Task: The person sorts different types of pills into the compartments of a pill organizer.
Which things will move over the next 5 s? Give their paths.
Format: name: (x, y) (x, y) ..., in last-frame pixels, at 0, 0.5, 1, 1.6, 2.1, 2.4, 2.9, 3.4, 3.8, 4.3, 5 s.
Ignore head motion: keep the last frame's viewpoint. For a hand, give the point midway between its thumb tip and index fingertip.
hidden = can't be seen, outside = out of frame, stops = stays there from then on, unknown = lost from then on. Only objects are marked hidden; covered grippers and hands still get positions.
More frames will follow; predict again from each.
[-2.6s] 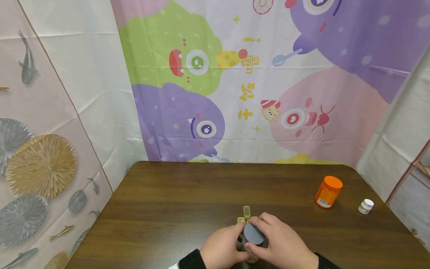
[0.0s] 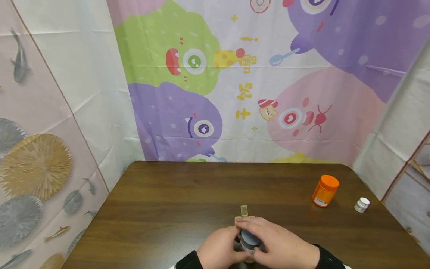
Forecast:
pill jar with gray lid: (249, 243) (250, 240) (250, 244) (251, 244) (253, 246) (287, 233) (348, 210) (345, 198) stops
left hand: (248, 240) (249, 240) (247, 239) (248, 239) (248, 237) (237, 225) unknown
right hand: (238, 230) (240, 228) (240, 231) (239, 232) (243, 232) (279, 217) (336, 196) (334, 185) (342, 185) (285, 209) (246, 211)

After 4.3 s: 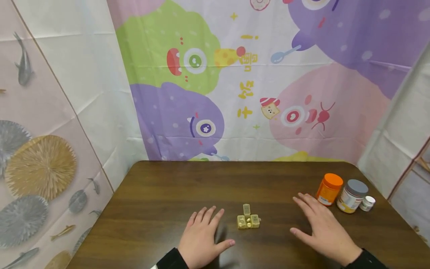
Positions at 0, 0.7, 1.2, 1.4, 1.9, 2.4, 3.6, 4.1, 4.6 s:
left hand: (226, 220) (236, 217) (237, 221) stops
right hand: (287, 208) (249, 210) (241, 212) (242, 213) (244, 218) (244, 221) (250, 221) (249, 208) (248, 208)

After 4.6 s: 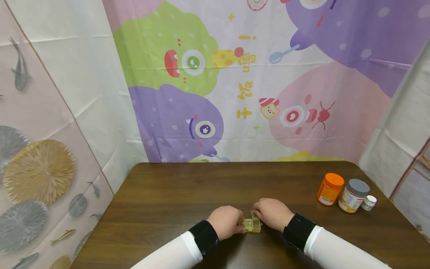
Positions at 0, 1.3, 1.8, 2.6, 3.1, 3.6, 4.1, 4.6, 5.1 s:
small white pill bottle: (368, 204) (368, 203) (367, 204) (301, 238) (253, 238) (253, 238) (254, 240) (252, 240) (247, 237)
small white bottle cap: (372, 199) (371, 198) (370, 199) (305, 231) (255, 235) (255, 234) (255, 236) (255, 236) (268, 237)
left hand: (240, 223) (231, 221) (228, 220) (243, 234) (250, 236) (249, 236) (249, 237) (248, 239) (245, 233)
right hand: (249, 209) (361, 191) (359, 196) (293, 229) (246, 232) (245, 228) (245, 228) (246, 233) (261, 232)

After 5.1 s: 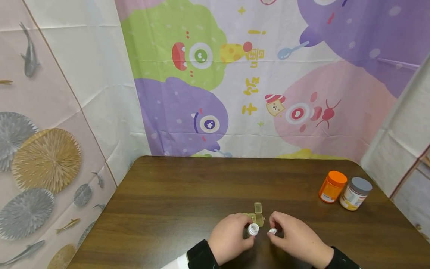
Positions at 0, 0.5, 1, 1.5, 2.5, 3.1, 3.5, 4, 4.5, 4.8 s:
small white pill bottle: (252, 231) (246, 225) (246, 223) (246, 213) (252, 214) (254, 215) (254, 215) (253, 215) (250, 215) (252, 227)
small white bottle cap: (272, 232) (286, 233) stops
left hand: (249, 227) (243, 222) (243, 220) (243, 210) (249, 209) (251, 209) (251, 209) (250, 210) (246, 211) (249, 222)
right hand: (265, 227) (280, 231) (277, 228) (278, 221) (279, 223) unknown

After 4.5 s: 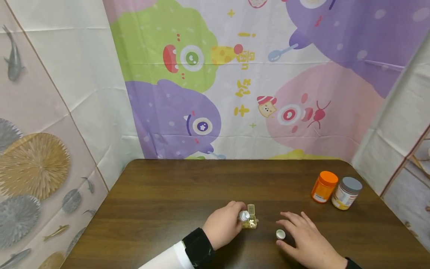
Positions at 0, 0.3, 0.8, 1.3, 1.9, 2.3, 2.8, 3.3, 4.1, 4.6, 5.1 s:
small white pill bottle: (243, 217) (244, 229) (247, 243) (248, 249) stops
small white bottle cap: (280, 235) (280, 235) (280, 235) (281, 235) (266, 237) (255, 243) (251, 243) stops
left hand: (239, 213) (242, 224) (245, 238) (246, 244) stops
right hand: (271, 228) (272, 228) (271, 231) (270, 233) (258, 232) (250, 243) (246, 243) stops

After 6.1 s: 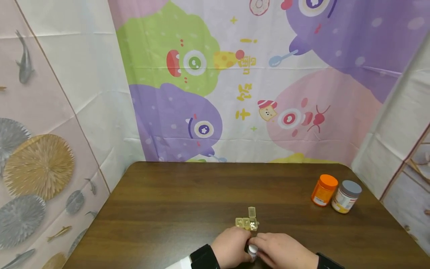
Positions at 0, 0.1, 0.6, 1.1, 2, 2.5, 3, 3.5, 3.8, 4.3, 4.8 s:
small white pill bottle: (252, 253) (252, 252) (261, 251) (337, 231) (361, 215) stops
small white bottle cap: (253, 249) (253, 248) (264, 246) (341, 225) (365, 211) stops
left hand: (247, 248) (248, 248) (250, 243) (236, 222) (230, 221) unknown
right hand: (248, 244) (248, 245) (258, 243) (329, 222) (356, 207) (355, 207) (341, 211) (263, 211) (250, 207) (248, 209) (249, 218)

